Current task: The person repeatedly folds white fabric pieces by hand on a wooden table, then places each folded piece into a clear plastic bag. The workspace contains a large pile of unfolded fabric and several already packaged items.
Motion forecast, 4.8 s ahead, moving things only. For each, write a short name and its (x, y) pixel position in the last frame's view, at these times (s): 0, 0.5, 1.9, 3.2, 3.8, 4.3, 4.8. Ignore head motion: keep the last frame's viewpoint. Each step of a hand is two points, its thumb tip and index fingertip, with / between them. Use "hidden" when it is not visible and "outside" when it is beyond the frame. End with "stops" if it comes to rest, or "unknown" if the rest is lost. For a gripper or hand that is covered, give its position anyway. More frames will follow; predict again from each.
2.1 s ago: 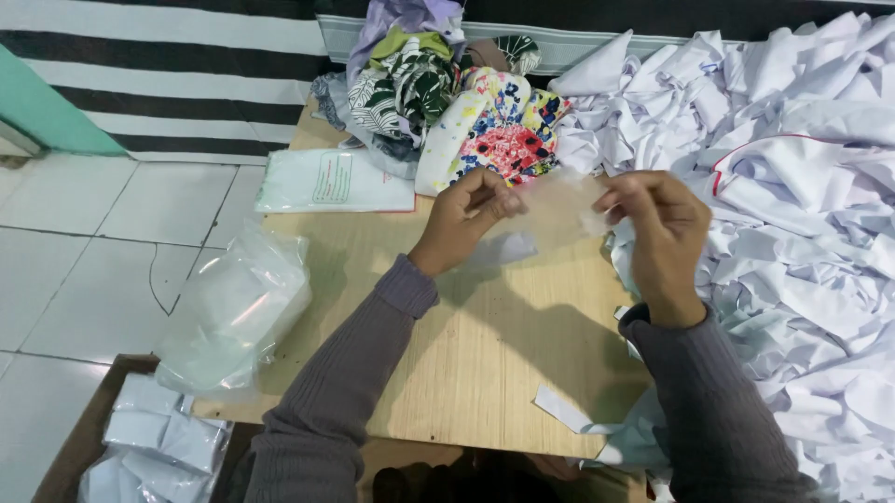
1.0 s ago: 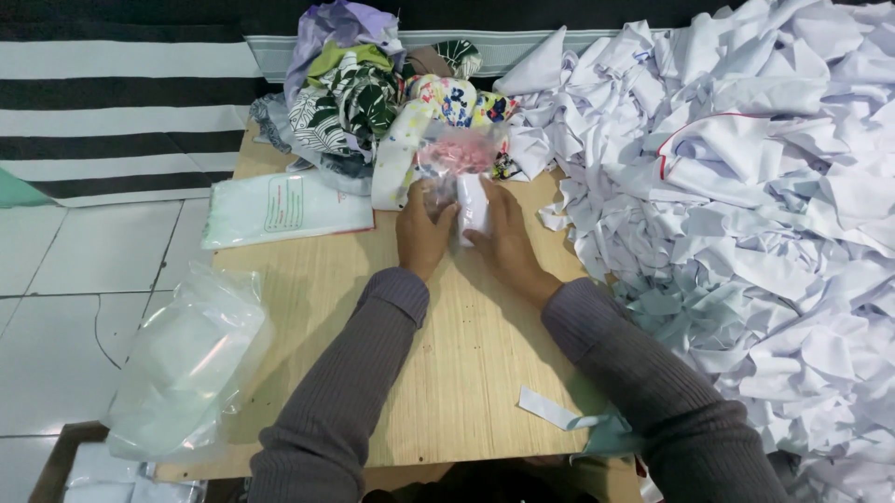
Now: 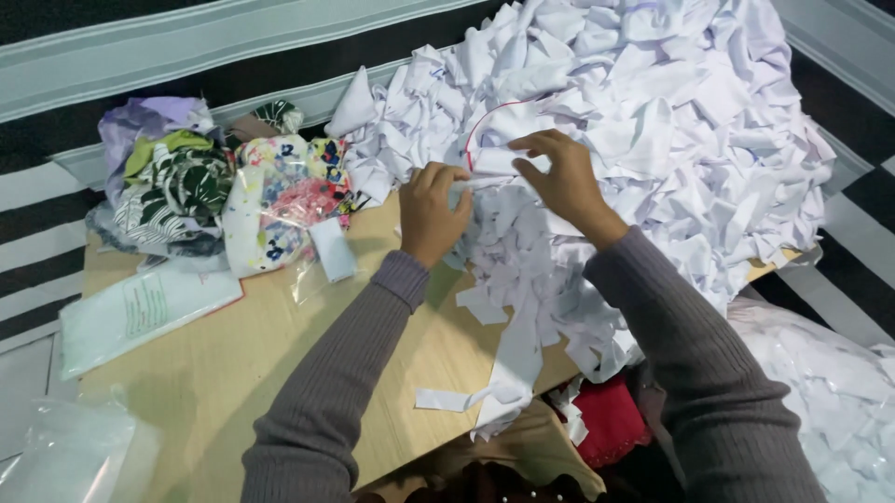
white fabric panel with red trim: (506, 137) (522, 141) (566, 82) (379, 332) stops
long white fabric strip: hidden hidden hidden hidden (531, 307) (624, 282) (667, 215)
left hand: (466, 194)/(466, 182) (493, 136)/(478, 105) (465, 104)/(456, 98) (335, 345)/(331, 329) (496, 316)/(496, 301) (603, 279)/(613, 265) (667, 253)/(661, 225)
right hand: (518, 163)/(508, 145) (562, 198)/(558, 190) (636, 77)/(629, 48) (433, 301)/(426, 290) (555, 319)/(549, 311) (633, 276)/(632, 262) (706, 176)/(707, 167)

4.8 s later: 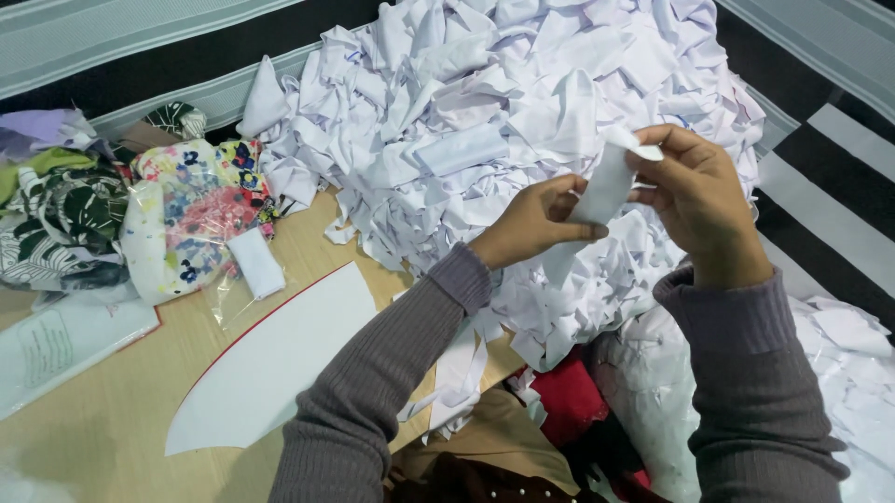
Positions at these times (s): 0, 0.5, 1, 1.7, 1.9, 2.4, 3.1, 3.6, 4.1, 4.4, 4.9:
long white fabric strip: (601, 196) (643, 151) (561, 150) (366, 270) (327, 287) (334, 314) (341, 341) (352, 349) (339, 319) (344, 342) (340, 353)
left hand: (603, 235)/(597, 206) (523, 211)/(516, 223) (436, 183)/(434, 191) (213, 238)/(206, 259) (197, 303)/(168, 303) (204, 340)/(200, 356) (201, 326)/(198, 365) (222, 347)/(203, 380) (213, 352)/(188, 346) (207, 353)/(181, 328) (209, 354)/(187, 324)
right hand: (635, 153)/(635, 143) (757, 90)/(770, 80) (689, 107)/(704, 97) (456, 215)/(450, 191) (414, 225)/(408, 202) (433, 270)/(425, 251) (446, 319)/(434, 300) (472, 327)/(472, 310) (458, 280)/(457, 276) (468, 322)/(476, 317) (459, 348)/(463, 321)

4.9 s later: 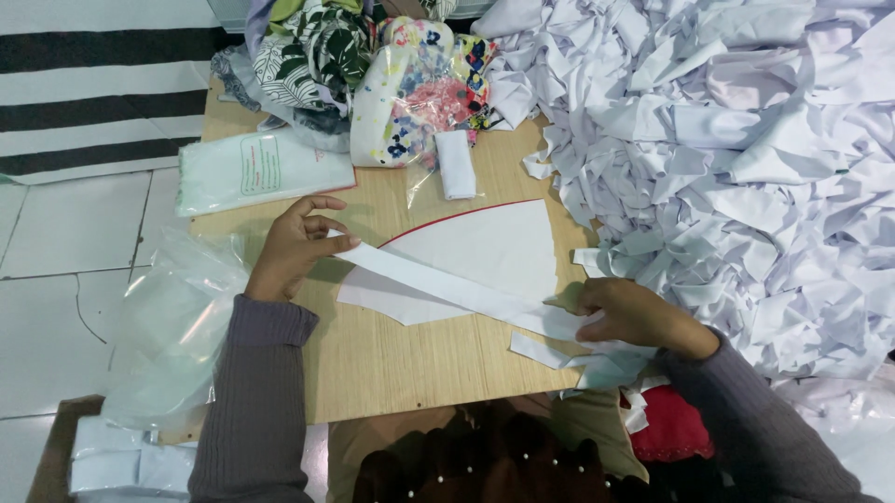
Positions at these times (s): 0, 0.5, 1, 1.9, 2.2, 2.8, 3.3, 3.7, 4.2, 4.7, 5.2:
long white fabric strip: (464, 292) (489, 246) (468, 260) (501, 252) (506, 254) (482, 267) (503, 268) (515, 266) (546, 277) (511, 269) (410, 263)
left hand: (358, 243)/(344, 207) (363, 257)/(356, 225) (346, 259)/(344, 216) (470, 249)/(480, 211) (481, 238)/(471, 211) (407, 275)/(396, 266) (485, 287)/(487, 271) (510, 275)/(509, 246) (511, 280)/(507, 258) (453, 226)/(458, 209) (405, 233)/(413, 237)
right hand: (574, 336)/(584, 312) (621, 234)/(613, 210) (569, 254)/(566, 229) (536, 257)/(533, 233) (535, 255)/(532, 231) (525, 258)/(518, 234) (521, 258)/(514, 232) (517, 256)/(510, 230) (595, 291)/(577, 257) (547, 235)/(541, 206) (418, 260)/(409, 243)

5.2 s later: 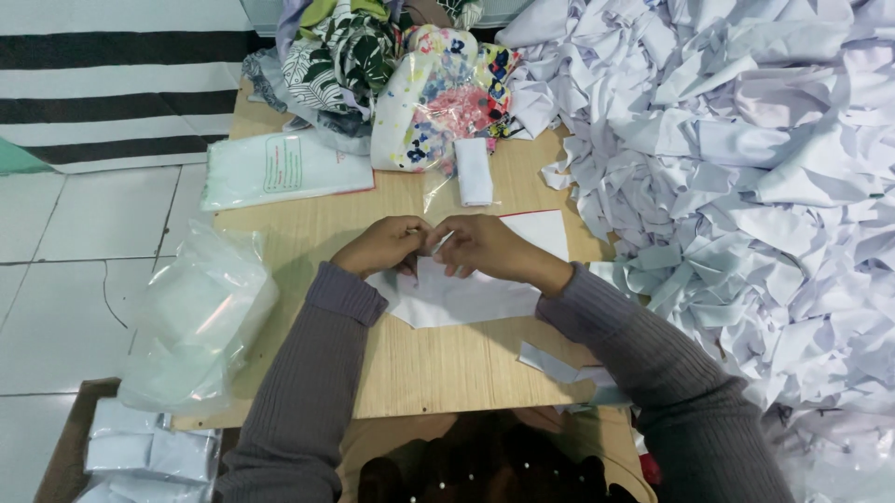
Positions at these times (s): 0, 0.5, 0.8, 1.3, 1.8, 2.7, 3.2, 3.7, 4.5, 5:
white fabric panel with red trim: (468, 286) (468, 272) (463, 274) (434, 276) (435, 278) (461, 271) (473, 266) (467, 277) (467, 272) (461, 257)
long white fabric strip: (436, 263) (453, 279) (453, 279) (453, 279) (453, 279) hidden hidden hidden hidden hidden
left hand: (428, 235)/(435, 240) (432, 266)/(417, 243) (399, 267)/(385, 253) (399, 273)/(394, 250) (415, 275)/(408, 247) (455, 231)/(454, 215) (469, 277)/(472, 267) (460, 269)/(458, 241) (461, 332)/(466, 289) (469, 293)/(460, 285)
right hand: (439, 262)/(431, 245) (536, 222)/(553, 208) (543, 237)/(557, 229) (471, 237)/(474, 223) (447, 236)/(455, 218) (486, 256)/(474, 211) (514, 247)/(502, 214) (472, 252)/(466, 213) (491, 279)/(486, 274) (479, 315)/(479, 276)

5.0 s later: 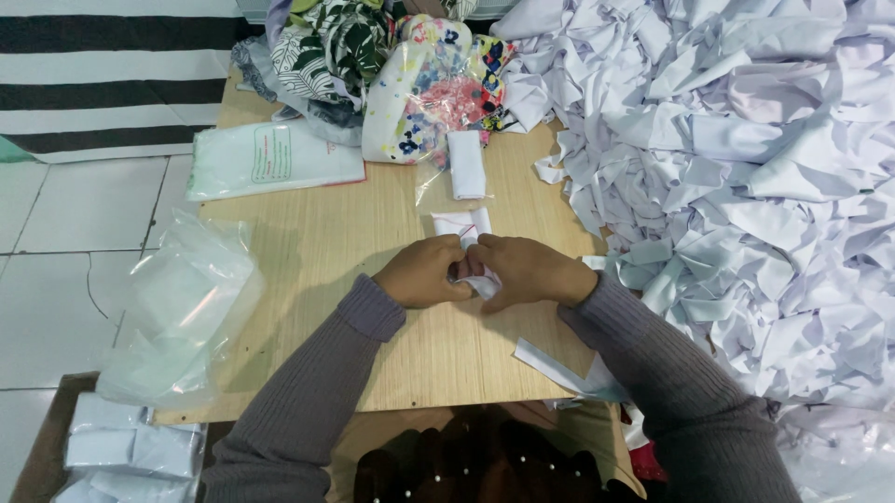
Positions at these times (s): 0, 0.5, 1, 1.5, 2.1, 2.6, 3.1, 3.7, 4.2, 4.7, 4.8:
clear plastic bag: (449, 151) (449, 151) (449, 151) (449, 151) (449, 151) (449, 151) (449, 151) (449, 151) (438, 148) (451, 227) (451, 231)
small folded white fabric bundle: (467, 165) (467, 165) (467, 165) (467, 165) (467, 165) (467, 165) (467, 165) (467, 165) (451, 151) (405, 216) (382, 198)
white fabric panel with red trim: (468, 251) (466, 243) (464, 244) (466, 243) (467, 244) (462, 239) (462, 242) (473, 225) (527, 162) (548, 145) (548, 146)
left hand: (468, 289)/(460, 282) (467, 280)/(453, 267) (446, 259)/(444, 254) (457, 282)/(456, 263) (460, 264)/(447, 254) (441, 237)/(436, 231) (447, 244)/(432, 235) (443, 214)/(434, 193) (482, 204)/(473, 176) (392, 224)/(399, 221) (426, 224)/(423, 221)
right hand: (479, 311)/(478, 273) (485, 260)/(504, 265) (482, 257)/(486, 255) (479, 252)/(478, 250) (482, 268)/(475, 252) (479, 232)/(479, 221) (476, 241)/(483, 222) (470, 221)/(463, 207) (533, 160)/(545, 129) (552, 144)/(568, 112) (549, 145)/(565, 113)

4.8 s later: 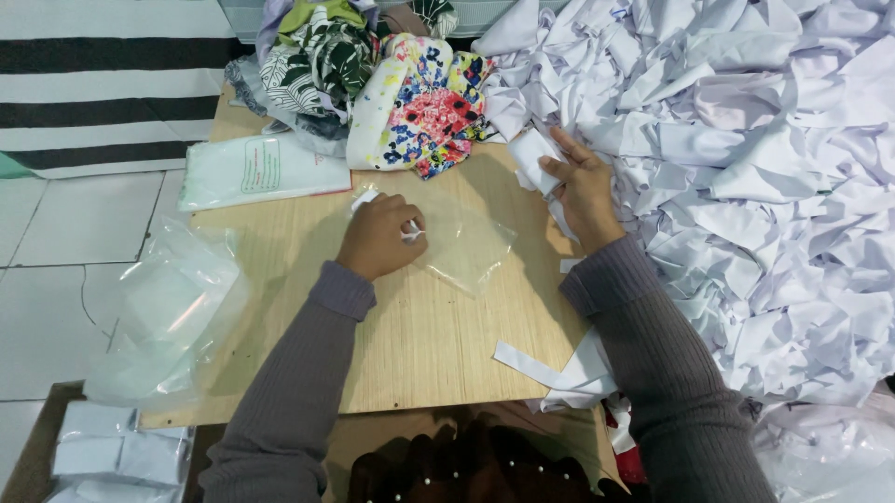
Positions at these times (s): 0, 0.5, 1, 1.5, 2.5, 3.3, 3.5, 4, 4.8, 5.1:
clear plastic bag: (445, 242) (429, 232) (426, 222) (426, 223) (422, 220) (416, 218) (416, 218) (412, 215) stops
white fabric panel with red trim: (538, 159) (512, 178) (499, 228) (522, 215) (493, 222) (488, 218) (485, 221) (502, 205) (492, 206) (488, 209)
left hand: (421, 235)/(418, 232) (474, 247)/(470, 252) (454, 223)/(451, 226) (458, 221)/(455, 219) (447, 217)/(446, 202) (469, 215)/(467, 210) (475, 220)/(473, 216) (459, 224)/(453, 209) (456, 216)/(462, 203) (456, 225)/(450, 215)
right hand: (540, 159)/(554, 128) (517, 177)/(519, 148) (500, 228)/(493, 208) (520, 213)/(516, 194) (494, 221)/(490, 202) (481, 212)/(477, 196) (478, 219)/(476, 197) (511, 203)/(512, 174) (498, 202)/(496, 177) (493, 205)/(492, 179)

